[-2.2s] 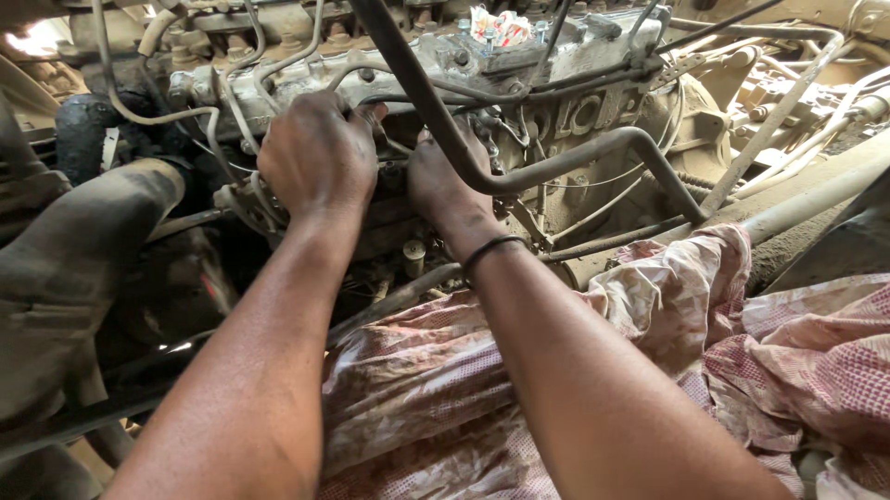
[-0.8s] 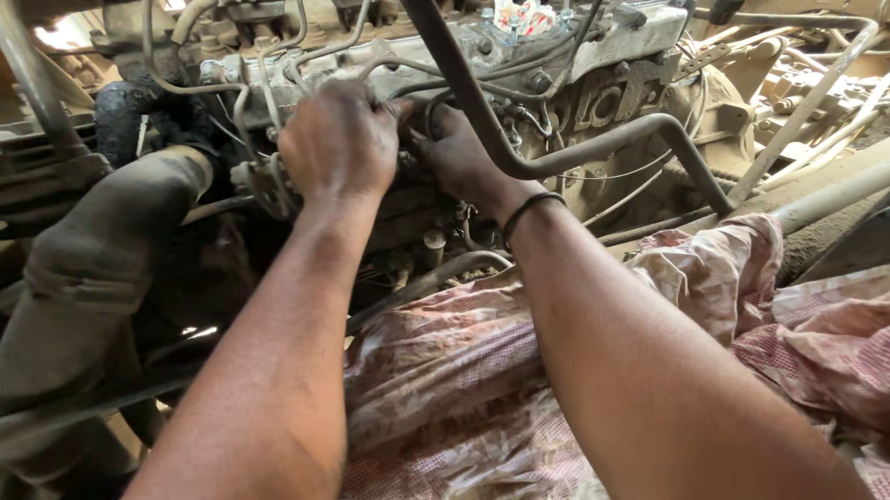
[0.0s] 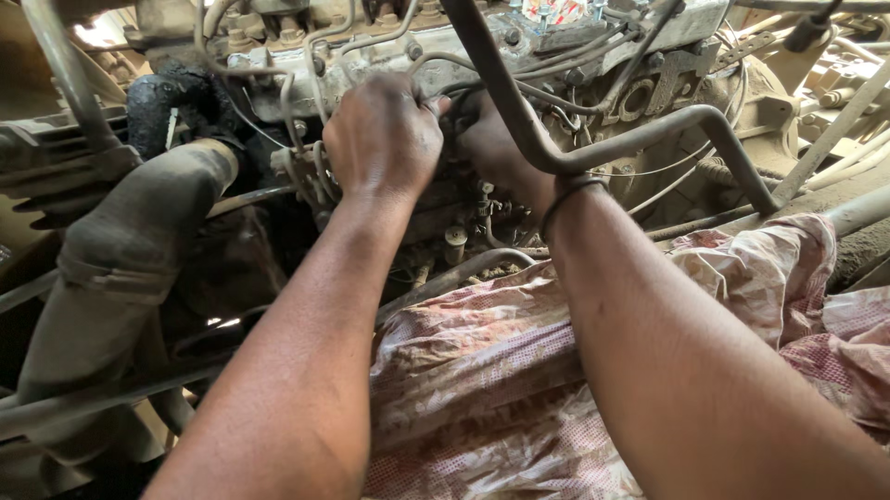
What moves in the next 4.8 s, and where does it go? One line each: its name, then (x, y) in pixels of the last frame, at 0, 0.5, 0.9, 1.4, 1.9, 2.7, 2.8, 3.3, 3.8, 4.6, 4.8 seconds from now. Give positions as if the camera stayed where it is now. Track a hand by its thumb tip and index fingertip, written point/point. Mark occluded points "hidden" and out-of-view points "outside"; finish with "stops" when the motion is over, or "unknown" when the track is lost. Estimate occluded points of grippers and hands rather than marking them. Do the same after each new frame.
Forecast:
bundle of bent metal fuel injector pipes: (431, 62) (447, 61) (449, 57) (442, 63) (401, 98) (406, 92) (402, 91) (402, 95) (402, 79) stops
left hand: (435, 97)/(417, 119) (444, 100)/(420, 113) (434, 97)/(422, 96) (407, 100)/(394, 110) (315, 103)/(317, 125) (335, 86)/(336, 117) (333, 83)/(337, 110) (330, 84)/(331, 100) (318, 68)/(323, 93) (321, 60)/(313, 74) (317, 55)/(311, 72)
right hand: (456, 134)/(449, 120) (453, 80)/(448, 91) (513, 65)/(487, 84) (501, 90)/(482, 98) (480, 75)/(462, 86) (495, 51)/(476, 66) (493, 47)/(478, 64) (484, 49)/(466, 71) (490, 25)/(465, 51) stops

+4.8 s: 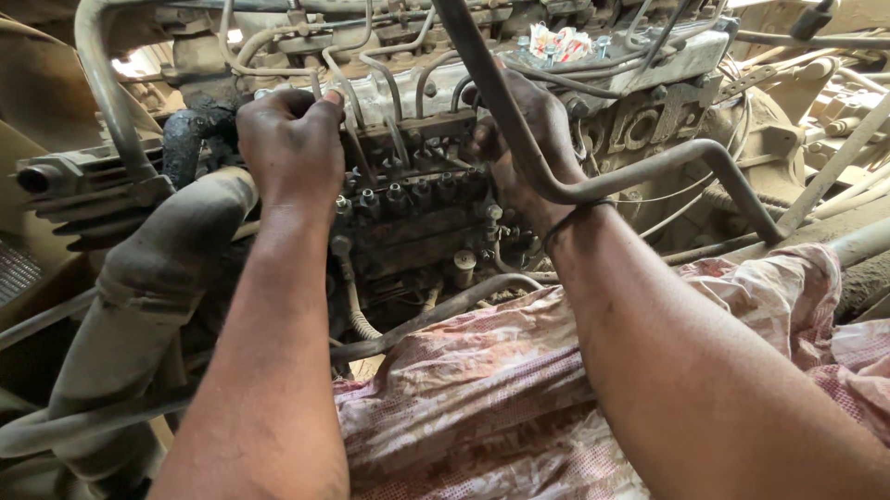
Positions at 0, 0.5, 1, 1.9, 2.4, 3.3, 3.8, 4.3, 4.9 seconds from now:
left hand: (333, 93)/(327, 109) (320, 89)/(327, 104) (319, 83)/(317, 99) (323, 87)/(331, 107) (328, 85)/(327, 108) (325, 95)/(334, 117) (329, 103)/(331, 121) (335, 111)/(336, 128) (340, 115)/(341, 136)
right hand: (497, 62)/(477, 85) (482, 100)/(466, 102) (479, 94)/(459, 89) (500, 75)/(482, 84) (480, 95)/(463, 76) (485, 78)/(474, 82) (490, 75)/(480, 79) (491, 71)/(480, 85) (492, 68)/(476, 89)

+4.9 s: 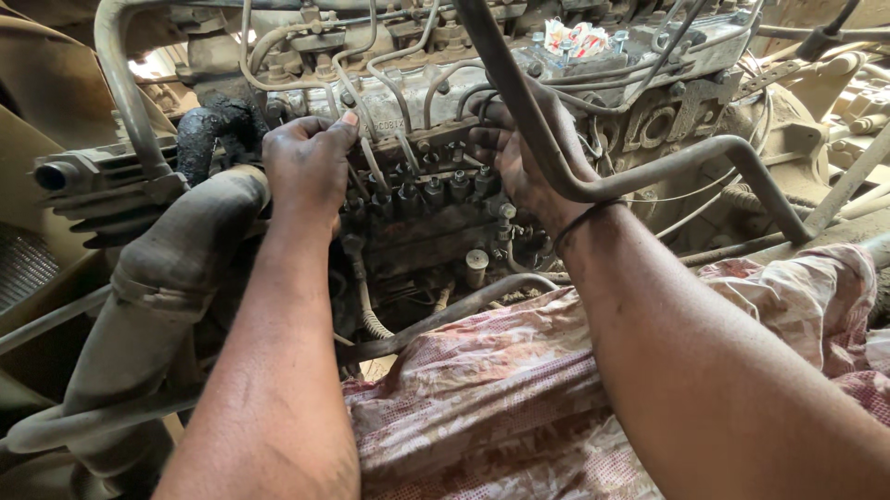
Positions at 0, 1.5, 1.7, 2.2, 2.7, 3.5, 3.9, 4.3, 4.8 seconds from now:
right hand: (506, 68)/(490, 89) (509, 78)/(488, 109) (508, 82)/(489, 104) (512, 93)/(497, 111) (504, 110)/(500, 115) (503, 120)/(500, 130) (537, 93)/(527, 122) (576, 91)/(561, 98) (577, 76)/(564, 86)

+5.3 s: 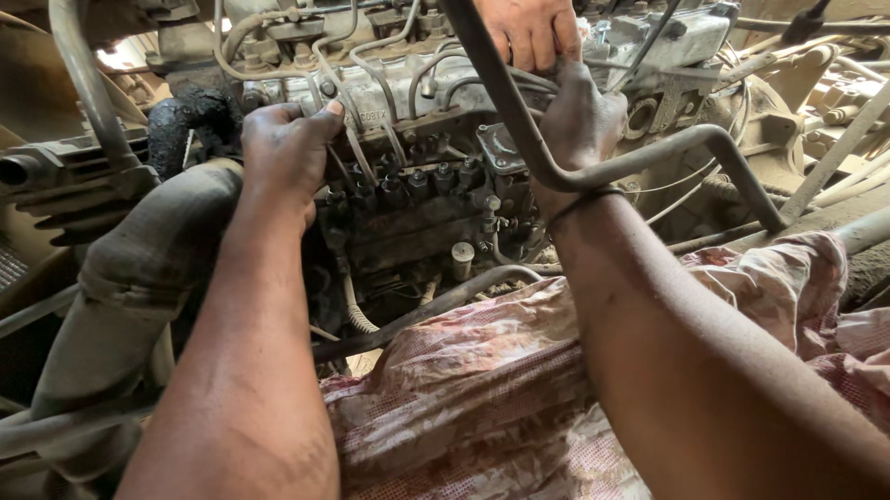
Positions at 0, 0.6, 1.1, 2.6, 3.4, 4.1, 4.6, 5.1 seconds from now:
bundle of bent metal fuel injector pipes: (410, 106) (404, 113) (399, 109) (392, 107) (393, 109) (390, 108) (385, 111) (383, 112)
left hand: (338, 106)/(337, 127) (336, 115)/(330, 139) (333, 113)/(330, 138) (342, 181)/(311, 176) (339, 186)/(337, 183) (333, 182)/(307, 169) (322, 174)/(309, 173) (336, 190)/(318, 176)
right hand: (577, 49)/(536, 68) (595, 84)/(581, 104) (395, 151)/(420, 160) (325, 143)/(337, 126) (290, 155)/(287, 81) (285, 161)/(289, 88) (289, 156)/(286, 85) (290, 155)/(287, 83)

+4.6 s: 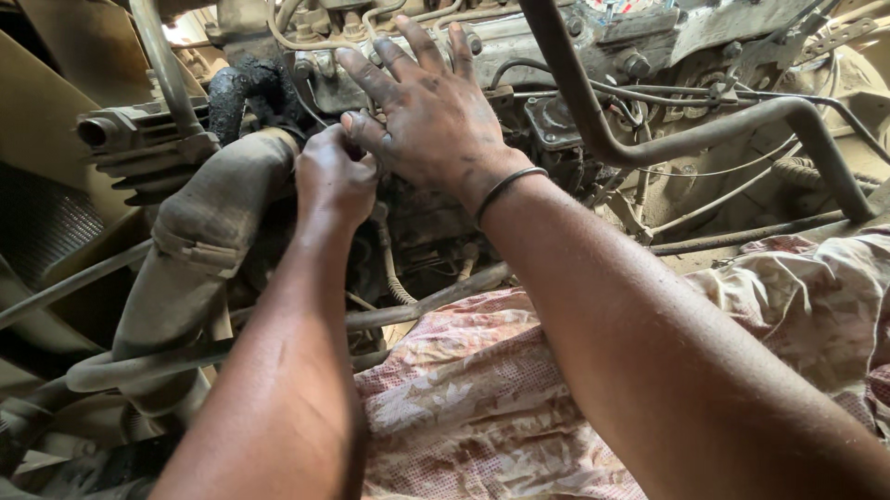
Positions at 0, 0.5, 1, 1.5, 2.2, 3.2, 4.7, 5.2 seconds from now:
bundle of bent metal fuel injector pipes: (439, 78) (438, 79) (436, 76) (427, 87) (454, 88) (452, 90) (450, 90) (458, 89)
left hand: (374, 143)/(362, 142) (387, 159)/(370, 145) (381, 147)/(385, 137) (390, 158)/(381, 143) (393, 153)/(399, 127) (400, 160)/(404, 138) (399, 158)/(395, 145) (373, 155)/(371, 147)
right hand: (344, 122)/(344, 50) (344, 121)/(345, 47) (346, 116)/(344, 46) (440, 28)/(453, 62) (466, 174)/(456, 177) (427, 215)/(417, 175) (455, 168)/(452, 174) (504, 114)/(499, 115)

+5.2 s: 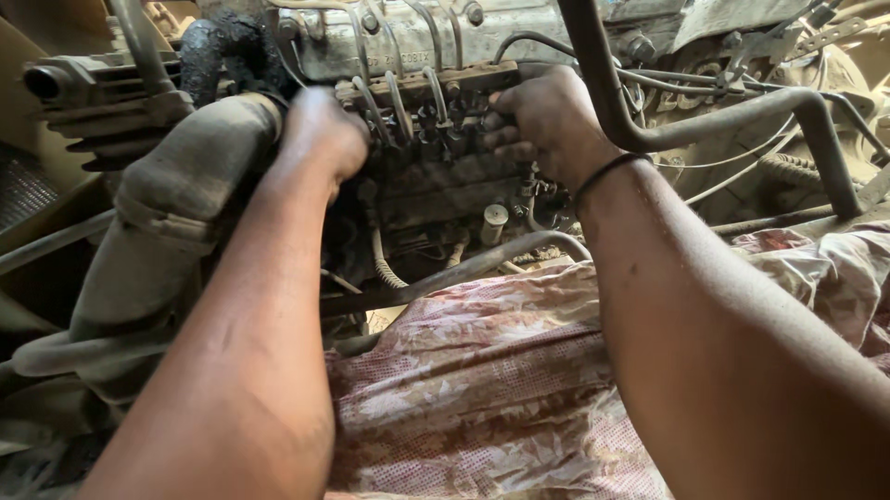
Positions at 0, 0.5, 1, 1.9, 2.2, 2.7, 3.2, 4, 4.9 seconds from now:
bundle of bent metal fuel injector pipes: (451, 62) (460, 62) (489, 52) (539, 22) (545, 11) (441, 47) (440, 10) (451, 8) outside
left hand: (356, 128)/(353, 120) (434, 58)/outside (449, 67)/(478, 4) outside/(489, 10) outside (532, 18)/(505, 10) (528, 53)/(536, 48) (509, 39)/(512, 7) (528, 46)/(531, 54)
right hand: (497, 94)/(492, 94) (590, 39)/(572, 62) (594, 24)/(576, 30) (582, 33)/(564, 67) (596, 15)/(579, 61) (588, 16)/(575, 63) (579, 25)/(585, 65) (601, 25)/(589, 64) outside/(582, 25)

